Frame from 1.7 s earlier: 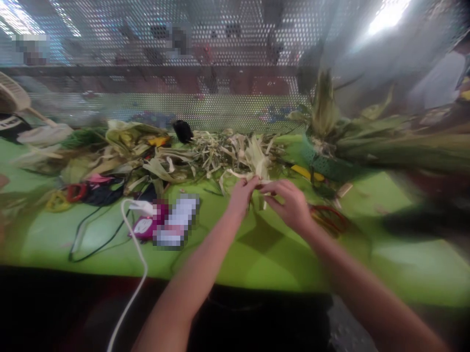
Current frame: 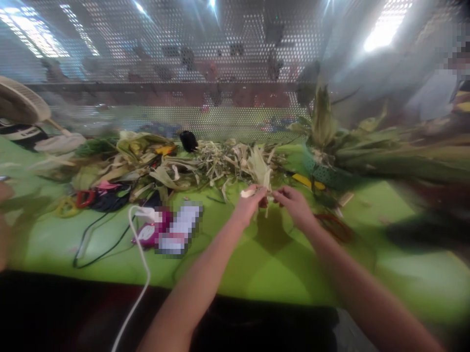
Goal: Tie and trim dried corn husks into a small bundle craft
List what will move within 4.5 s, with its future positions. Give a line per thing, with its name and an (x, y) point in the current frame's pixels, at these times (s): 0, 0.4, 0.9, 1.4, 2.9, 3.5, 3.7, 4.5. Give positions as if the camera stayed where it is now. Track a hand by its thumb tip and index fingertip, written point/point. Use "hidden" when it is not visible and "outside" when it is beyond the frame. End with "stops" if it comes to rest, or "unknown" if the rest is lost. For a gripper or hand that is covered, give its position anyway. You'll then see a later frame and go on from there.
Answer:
left hand: (257, 188)/(255, 192) (257, 186)/(251, 195) (264, 189)/(265, 197) (267, 207)/(268, 207) (257, 187)/(260, 193) (259, 189)/(257, 196) (262, 192)/(261, 198) (264, 194)/(265, 195)
right hand: (262, 192)/(265, 198) (269, 190)/(272, 196) (271, 189)/(276, 195) (262, 203)/(258, 196) (271, 188)/(276, 185) (265, 198)/(269, 206) (266, 194)/(265, 195) (278, 182)/(277, 185)

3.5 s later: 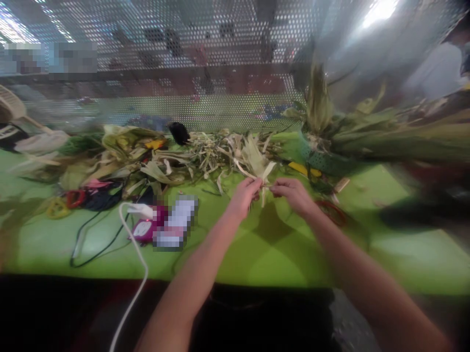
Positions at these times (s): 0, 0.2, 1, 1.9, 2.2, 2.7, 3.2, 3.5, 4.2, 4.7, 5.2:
left hand: (254, 179)/(252, 186) (257, 182)/(257, 188) (260, 183)/(261, 185) (254, 179)/(256, 181) (253, 179)/(255, 181) (252, 176)/(253, 184) (248, 174)/(250, 179) (245, 173)/(248, 178) (262, 184)/(257, 193) (263, 187)/(263, 195) (263, 186)/(264, 193)
right hand: (261, 188)/(265, 195) (262, 183)/(261, 184) (273, 171)/(272, 173) (253, 191)/(257, 191) (256, 191)/(259, 191) (256, 185)/(258, 187) (257, 184)/(264, 189) (257, 185)/(263, 190) (263, 180)/(269, 185) (261, 180)/(269, 185) (265, 178)/(266, 178)

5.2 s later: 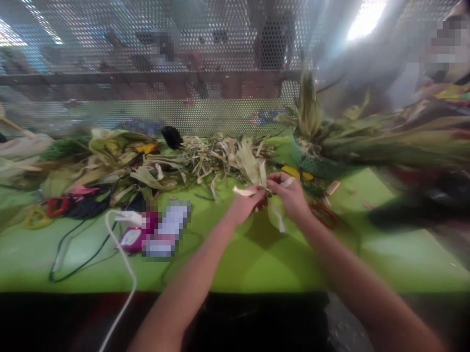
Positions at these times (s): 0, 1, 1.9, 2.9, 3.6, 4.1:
right hand: (258, 182)/(260, 182) (255, 184)/(258, 187) (261, 181)/(265, 183) (243, 206)/(238, 202) (254, 187)/(253, 185) (251, 192)/(249, 192)

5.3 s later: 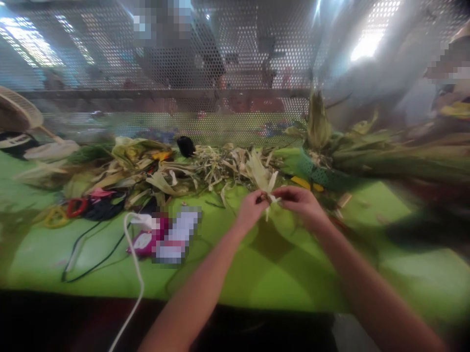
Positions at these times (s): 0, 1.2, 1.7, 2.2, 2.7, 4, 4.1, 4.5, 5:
left hand: (262, 201)/(260, 202) (264, 201)/(263, 202) (264, 201)/(263, 202) (263, 204)/(257, 210) (265, 203)/(258, 209) (262, 205)/(257, 208) (262, 205)/(257, 209) (262, 209)/(259, 210) (262, 211)/(260, 213)
right hand: (267, 203)/(263, 195) (271, 191)/(268, 190) (264, 201)/(257, 196) (263, 200)/(262, 200) (266, 198)/(266, 201) (265, 199)/(266, 202) (265, 200)/(265, 203) (265, 203)/(264, 205) (265, 203)/(259, 204)

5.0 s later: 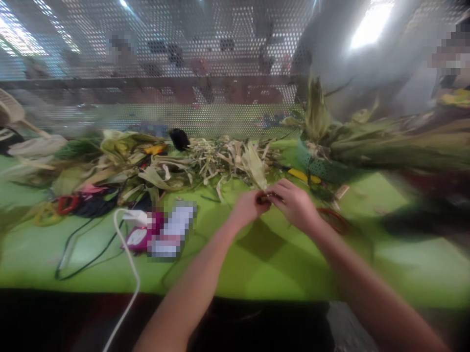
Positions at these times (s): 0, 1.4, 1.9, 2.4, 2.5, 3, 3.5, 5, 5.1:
left hand: (258, 204)/(257, 206) (263, 202)/(258, 206) (250, 182)/(250, 187) (248, 181)/(248, 185) (247, 181)/(247, 186) (247, 181)/(249, 184) (248, 182)/(250, 185) (261, 187)/(257, 192) (260, 186)/(256, 192)
right hand: (262, 196)/(255, 197) (263, 194)/(258, 191) (254, 198)/(249, 197) (252, 200)/(250, 198) (252, 200)/(250, 196) (250, 201)/(250, 192) (250, 199)/(251, 194) (268, 185)/(273, 188) (269, 184)/(273, 187)

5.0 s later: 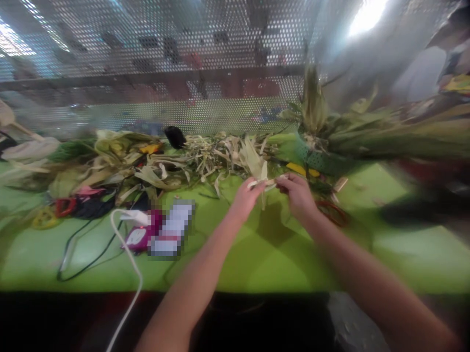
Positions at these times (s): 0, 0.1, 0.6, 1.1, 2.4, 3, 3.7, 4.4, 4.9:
left hand: (258, 182)/(255, 187) (257, 181)/(254, 187) (268, 191)/(266, 199) (264, 200)/(262, 205) (264, 186)/(264, 192) (257, 182)/(257, 187) (257, 184)/(255, 186) (253, 180)/(250, 185) (251, 178)/(250, 184)
right hand: (266, 179)/(271, 183) (266, 179)/(271, 181) (265, 179)/(269, 183) (255, 189)/(257, 187) (260, 181)/(266, 186) (263, 177)/(267, 184) (259, 184)/(262, 185) (255, 190)/(255, 190) (254, 191)/(254, 192)

